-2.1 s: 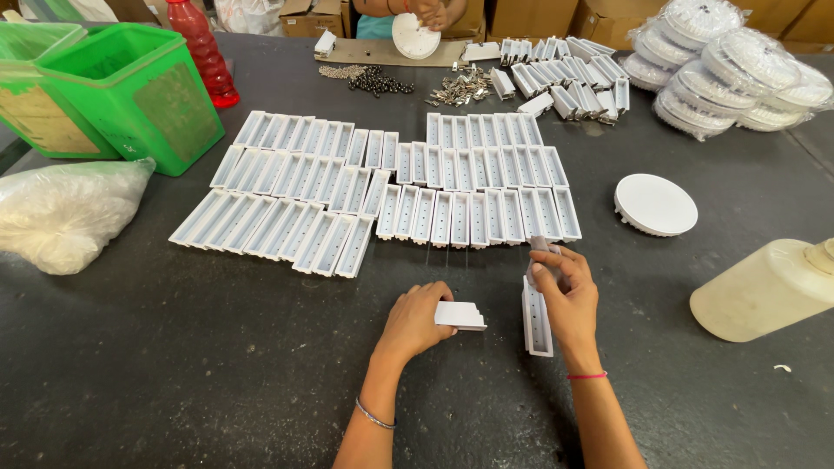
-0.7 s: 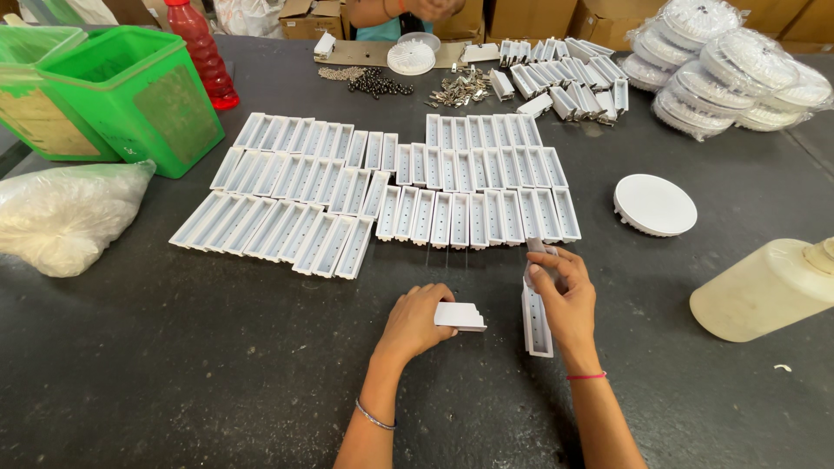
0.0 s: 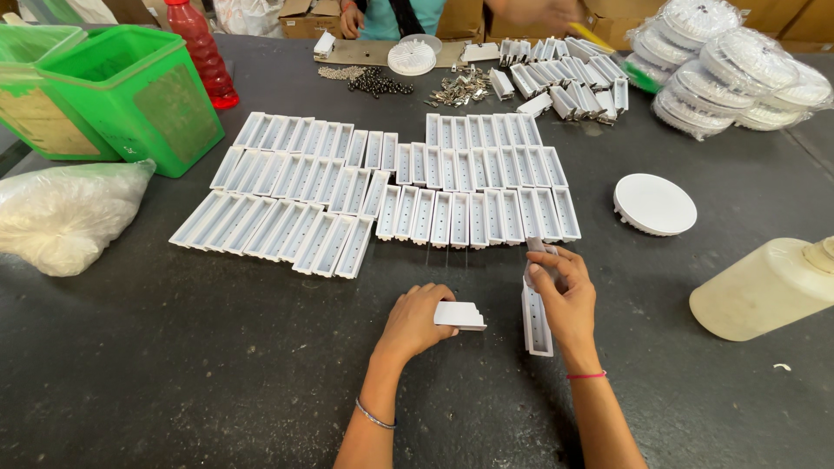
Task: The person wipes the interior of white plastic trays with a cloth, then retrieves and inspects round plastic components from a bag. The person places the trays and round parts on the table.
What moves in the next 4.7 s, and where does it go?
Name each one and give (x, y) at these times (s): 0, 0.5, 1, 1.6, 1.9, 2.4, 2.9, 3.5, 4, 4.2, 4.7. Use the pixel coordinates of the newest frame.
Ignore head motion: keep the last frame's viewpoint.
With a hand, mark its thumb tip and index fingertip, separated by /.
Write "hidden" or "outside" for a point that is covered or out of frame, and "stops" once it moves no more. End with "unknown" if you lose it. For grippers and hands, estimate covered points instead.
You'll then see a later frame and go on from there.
white rectangular plastic tray: (456, 315) (456, 315) (458, 304) (450, 290) (469, 300) (442, 287) (455, 296) (450, 296) (461, 301) (461, 303) (409, 281)
small mauve cloth: (538, 257) (542, 256) (545, 255) (512, 276) (507, 275) (438, 350) (473, 302) (512, 276) (495, 281) (482, 281) (444, 327)
left hand: (454, 331)/(450, 306) (454, 331)/(450, 305) (472, 303)/(460, 283) (437, 264)/(453, 254) (461, 270)/(472, 260) (433, 259)/(444, 248) (442, 270)/(455, 257) (441, 272)/(469, 264) (455, 276)/(473, 257) (455, 277)/(472, 258) (391, 256)/(409, 236)
right hand: (535, 268)/(533, 255) (537, 268)/(535, 254) (540, 267)/(538, 253) (506, 280)/(516, 260) (505, 282)/(509, 254) (456, 363)/(433, 358) (477, 316)/(464, 302) (512, 283)/(517, 255) (499, 287)/(501, 263) (479, 301)/(479, 279) (458, 336)/(444, 318)

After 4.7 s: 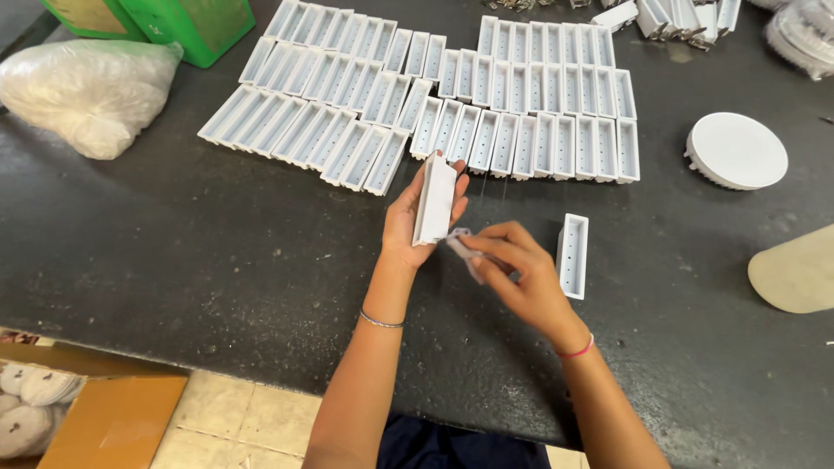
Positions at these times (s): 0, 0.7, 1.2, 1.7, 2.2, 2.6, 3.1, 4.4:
white rectangular plastic tray: (434, 201) (456, 209) (475, 217) (480, 203) (436, 197) (440, 204) (458, 229) (377, 185)
small mauve cloth: (465, 250) (536, 213) (514, 209) (489, 199) (509, 242) (533, 226) (489, 255) (715, 209)
left hand: (418, 172)/(439, 153) (447, 182)/(462, 185) (453, 184)/(473, 174) (457, 193)/(475, 171) (401, 170)/(440, 157) (422, 174)/(442, 166) (468, 205)/(467, 194) (505, 213)/(479, 192)
right hand: (478, 261)/(466, 241) (536, 213)/(535, 190) (520, 216)/(525, 187) (484, 237)/(485, 199) (519, 247)/(510, 231) (546, 229)/(536, 209) (496, 257)/(481, 237) (726, 220)/(730, 195)

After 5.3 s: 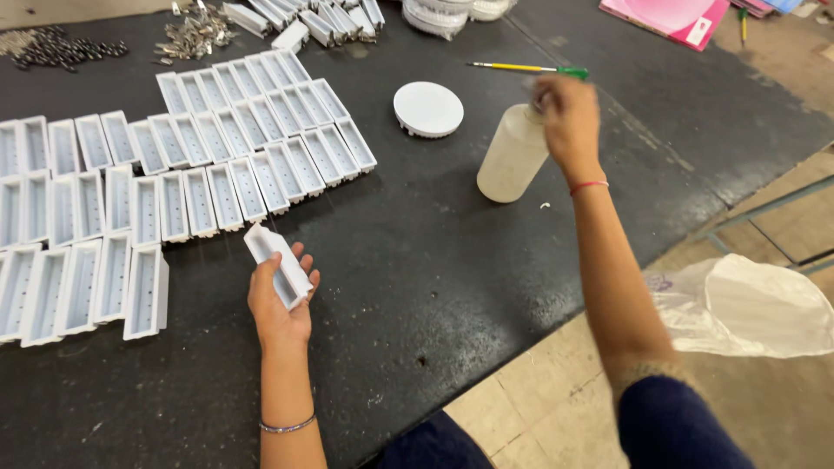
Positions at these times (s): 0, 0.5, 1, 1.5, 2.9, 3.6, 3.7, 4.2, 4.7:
white rectangular plastic tray: (279, 266) (260, 268) (247, 275) (256, 272) (299, 272) (298, 271) (289, 266) (289, 272) (338, 298)
small mauve cloth: (543, 95) hidden hidden hidden (258, 232) (282, 243) (283, 301) (385, 336) (383, 270)
translucent plastic bottle: (516, 150) (511, 154) (516, 174) (631, 209) (530, 162) stops
left hand: (274, 258)/(276, 245) (254, 260)/(254, 248) (242, 270)/(239, 267) (248, 265)/(246, 259) (264, 250)/(269, 229) (264, 254)/(278, 228) (257, 253)/(267, 229) (250, 254)/(280, 245) (332, 269)/(339, 249)
right hand: (554, 91)/(546, 76) (509, 105)/(524, 99) (533, 104)/(547, 115) (614, 219)/(617, 231) (273, 236)/(257, 224) (297, 258)/(271, 247) (298, 307)/(265, 300) (386, 338)/(375, 324) (473, 300)/(482, 276)

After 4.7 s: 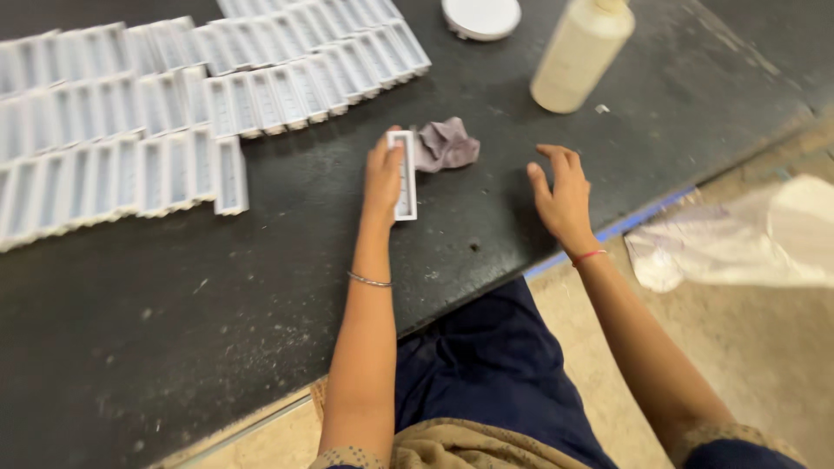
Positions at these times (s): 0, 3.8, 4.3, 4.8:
right hand: (528, 167)/(537, 147) (613, 201)/(613, 198) (719, 465)/outside (798, 309)/(787, 313)

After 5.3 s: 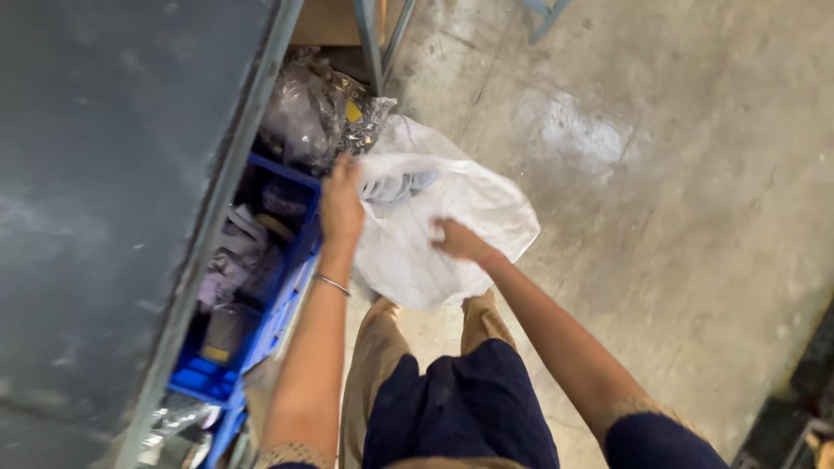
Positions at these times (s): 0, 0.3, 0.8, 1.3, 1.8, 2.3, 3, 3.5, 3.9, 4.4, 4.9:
white ribbed round plastic part: hidden hidden hidden hidden (458, 292) (387, 446) outside outside outside outside outside
clear plastic bag with a round white part: hidden hidden hidden hidden (464, 287) (421, 350) outside outside outside outside outside
left hand: (354, 179)/(351, 153) (349, 207)/(331, 177) (383, 318)/(374, 319) (414, 331)/(403, 330) (411, 369)/(397, 353) (349, 435)/(356, 369) outside outside outside outside outside
right hand: (422, 234)/(425, 209) (414, 181)/(420, 154) (383, 216)/(390, 205) (384, 226)/(391, 222) (455, 294)/(454, 291) (480, 449)/(442, 437) outside outside outside outside outside

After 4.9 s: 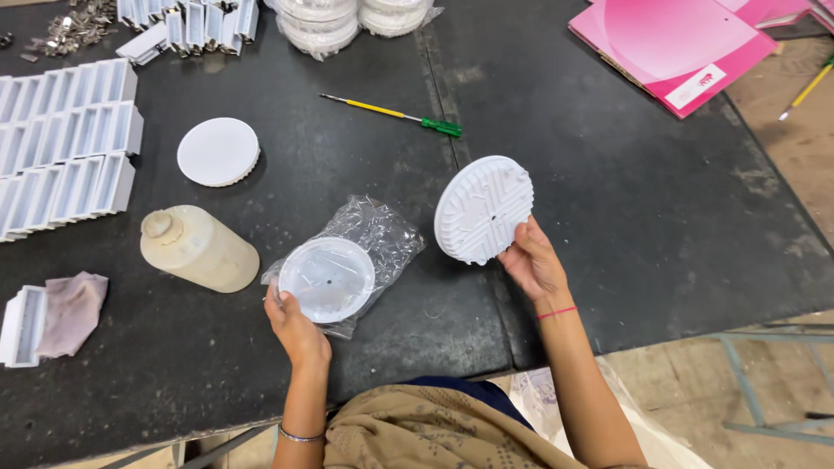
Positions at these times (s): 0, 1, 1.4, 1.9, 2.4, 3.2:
white ribbed round plastic part: (483, 210) (428, 189) (381, 229) (369, 223) (128, 213) outside
left hand: (286, 294)/(277, 279) (307, 281)/(279, 262) (320, 250)/(341, 230) (286, 251)/(302, 215) outside/(13, 220) outside
right hand: (522, 225)/(506, 198) (471, 203)/(460, 195) (412, 255)/(417, 221) (415, 258)/(419, 232) (244, 255)/(248, 218) (17, 211)/(22, 214)

